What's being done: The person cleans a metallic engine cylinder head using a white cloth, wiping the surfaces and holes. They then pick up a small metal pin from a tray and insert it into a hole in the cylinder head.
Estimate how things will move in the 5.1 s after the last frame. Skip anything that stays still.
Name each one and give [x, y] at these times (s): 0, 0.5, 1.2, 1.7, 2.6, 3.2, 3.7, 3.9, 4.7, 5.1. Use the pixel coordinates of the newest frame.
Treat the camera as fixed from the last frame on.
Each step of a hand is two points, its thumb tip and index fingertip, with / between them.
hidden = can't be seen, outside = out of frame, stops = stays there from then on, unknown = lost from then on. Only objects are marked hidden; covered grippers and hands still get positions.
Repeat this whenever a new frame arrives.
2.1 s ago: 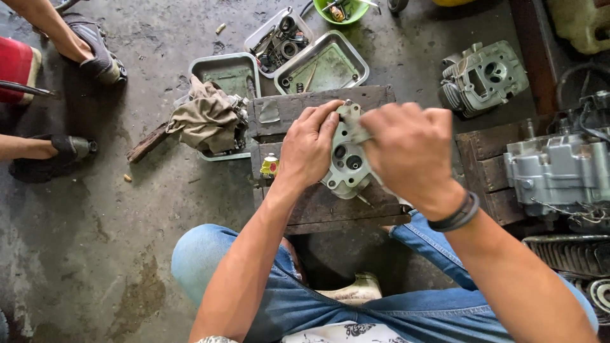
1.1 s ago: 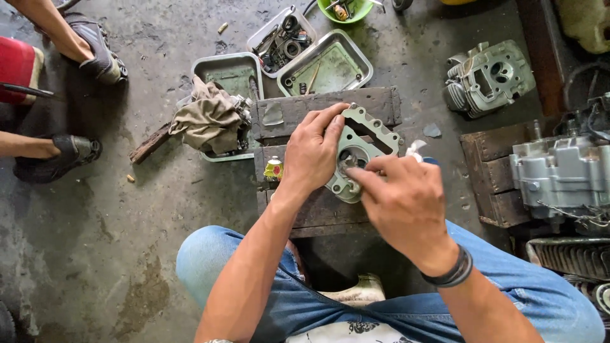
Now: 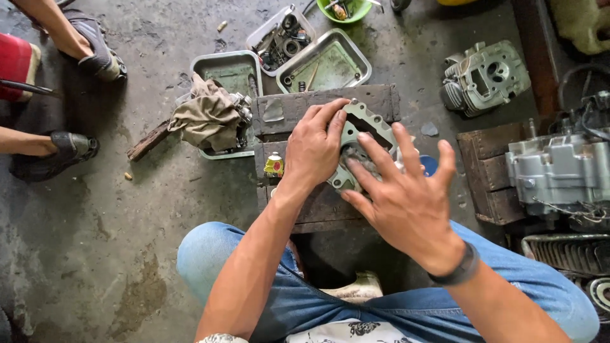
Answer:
white cloth: [379, 162] [392, 158] [401, 158] [406, 158] [405, 156] [401, 159] [399, 159] [401, 161] [388, 152] [378, 147]
left hand: [343, 111]/[348, 100] [341, 112]/[348, 100] [343, 111]/[351, 102] [343, 111]/[350, 100] [344, 111]/[352, 99] [344, 111]/[352, 100] [344, 111]/[351, 100] [343, 110]/[350, 99] [360, 126]/[366, 108] [345, 112]/[351, 100]
right hand: [345, 195]/[352, 160] [335, 195]/[342, 159] [333, 197]/[339, 155] [332, 194]/[339, 154] [334, 190]/[346, 155] [341, 196]/[353, 160] [339, 198]/[355, 157] [363, 190]/[359, 166] [378, 162]/[374, 153] [350, 192]/[362, 140]

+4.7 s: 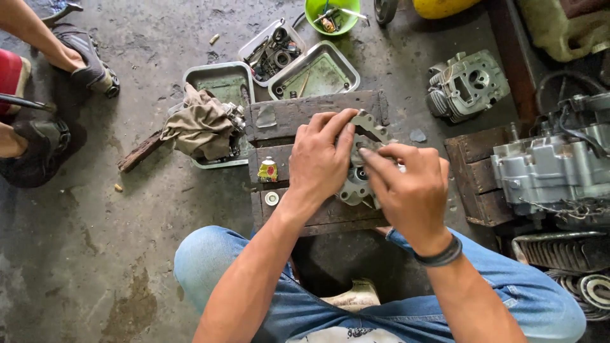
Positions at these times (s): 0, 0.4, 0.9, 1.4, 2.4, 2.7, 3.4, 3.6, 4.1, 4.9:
silver engine cylinder head: [356, 158] [351, 151] [348, 150] [349, 148] [351, 150] [356, 150] [357, 152] [354, 150] [357, 151] [348, 161]
white cloth: [378, 152] [368, 148] [367, 159] [367, 160] [348, 154] [400, 167] [395, 165] [405, 156] [406, 163] [437, 183]
left hand: [350, 128]/[355, 111] [336, 115]/[342, 104] [334, 112]/[342, 105] [320, 103]/[344, 104] [328, 110]/[340, 101] [325, 109]/[344, 106] [337, 111]/[341, 103] [342, 112]/[343, 103] [335, 108]/[348, 106] [369, 177]/[305, 107]
right hand: [369, 162]/[365, 154] [343, 192]/[353, 141] [354, 188]/[357, 140] [328, 201]/[333, 136] [327, 177]/[334, 114] [314, 216]/[328, 157] [345, 208]/[357, 146] [320, 198]/[334, 132] [338, 196]/[340, 158] [462, 92]/[469, 79]

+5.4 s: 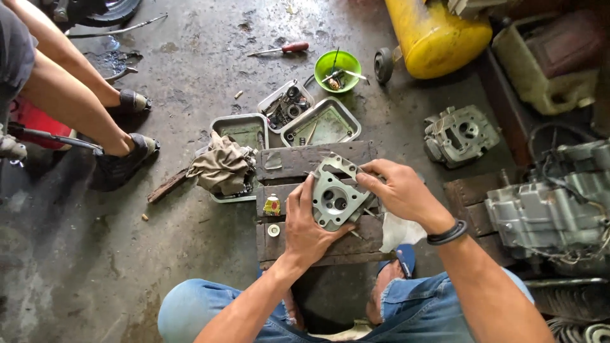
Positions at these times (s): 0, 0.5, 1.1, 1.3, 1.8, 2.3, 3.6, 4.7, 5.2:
silver engine cylinder head: [339, 193] [327, 193] [328, 178] [331, 169] [346, 178] [341, 173] [339, 179] [345, 181] [343, 183]
white cloth: [399, 227] [378, 223] [382, 213] [386, 208] [400, 182] [382, 202] [379, 192] [382, 183] [385, 185]
left hand: [356, 226]/[309, 175] [335, 230]/[307, 210] [340, 226]/[284, 164] [341, 213]/[290, 156] [358, 226]/[311, 181] [347, 224]/[322, 189] [351, 216]/[339, 175] [357, 216]/[349, 181] [357, 216]/[349, 184]
right hand: [359, 174]/[358, 173] [364, 197]/[359, 178] [371, 168]/[363, 156] [379, 160]/[369, 151] [383, 174]/[386, 166] [380, 166]/[378, 160] [358, 199]/[346, 198] [365, 198]/[346, 186] [365, 206]/[350, 194]

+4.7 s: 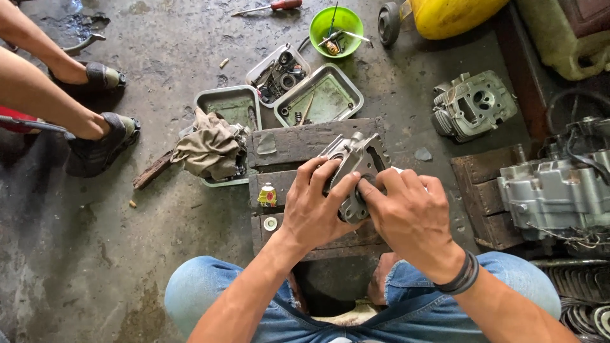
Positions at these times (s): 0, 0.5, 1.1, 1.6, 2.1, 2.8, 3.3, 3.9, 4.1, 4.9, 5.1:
silver engine cylinder head: [355, 177] [353, 179] [357, 180] [363, 177] [366, 178] [370, 180] [370, 184] [339, 180] [337, 183] [338, 196] [338, 191]
white cloth: [395, 173] [397, 176] [383, 212] [394, 187] [393, 218] [442, 190] [404, 260] [414, 228] [406, 232] [392, 240] [391, 238]
left hand: [365, 210]/[357, 173] [365, 211]/[357, 177] [366, 215]/[359, 174] [362, 213]/[371, 170] [364, 216]/[373, 172] [368, 215]/[382, 179] [374, 221]/[389, 181] [339, 218]/[325, 166] [330, 221]/[318, 172] [326, 233]/[318, 187] [330, 230]/[317, 180]
right hand: [374, 191]/[352, 177] [375, 199]/[357, 186] [377, 196]/[367, 189] [389, 188]/[368, 181] [381, 192]/[366, 175] [412, 201]/[381, 185] [396, 216]/[377, 190] [420, 182]/[410, 180] [397, 195]/[397, 187] [391, 205]/[384, 196] [390, 201]/[382, 191]

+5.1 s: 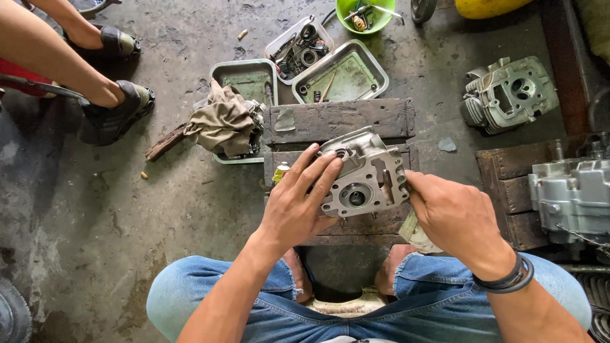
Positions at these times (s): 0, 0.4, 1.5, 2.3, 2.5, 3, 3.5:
silver engine cylinder head: [363, 174] [364, 169] [354, 152] stops
white cloth: [416, 229] [416, 223] [418, 236] [401, 241] [371, 210] [331, 216] [346, 221]
left hand: [350, 215]/[341, 161] [346, 213]/[336, 154] [406, 259]/[400, 222] [403, 230]/[417, 213] [373, 222]/[387, 210] [345, 247]/[358, 206] [286, 184]/[255, 205]
right hand: [415, 189]/[407, 178] [414, 180]/[407, 163] [427, 228]/[455, 214] [424, 225]/[429, 213] [438, 226]/[432, 188] [410, 201]/[404, 172] [436, 157]/[437, 138]

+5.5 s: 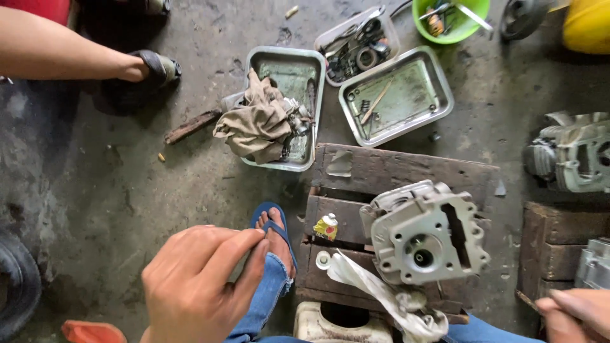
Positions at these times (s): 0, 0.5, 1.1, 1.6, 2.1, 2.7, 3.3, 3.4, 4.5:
left hand: [260, 239]/[255, 241] [336, 285]/[316, 285] [410, 316]/[398, 300] [390, 312]/[344, 318] [387, 313]/[372, 297] [330, 76]/[328, 70] [345, 55]/[344, 54] [344, 54]/[342, 56] [374, 17]/[375, 14]
right hand: [552, 309]/[549, 296] [518, 340]/[527, 335] [502, 317]/[489, 306] [491, 307]/[490, 286] [498, 307]/[497, 292] [451, 90]/[455, 77] [421, 91]/[422, 84] [421, 90]/[422, 84] [422, 69]/[422, 59]

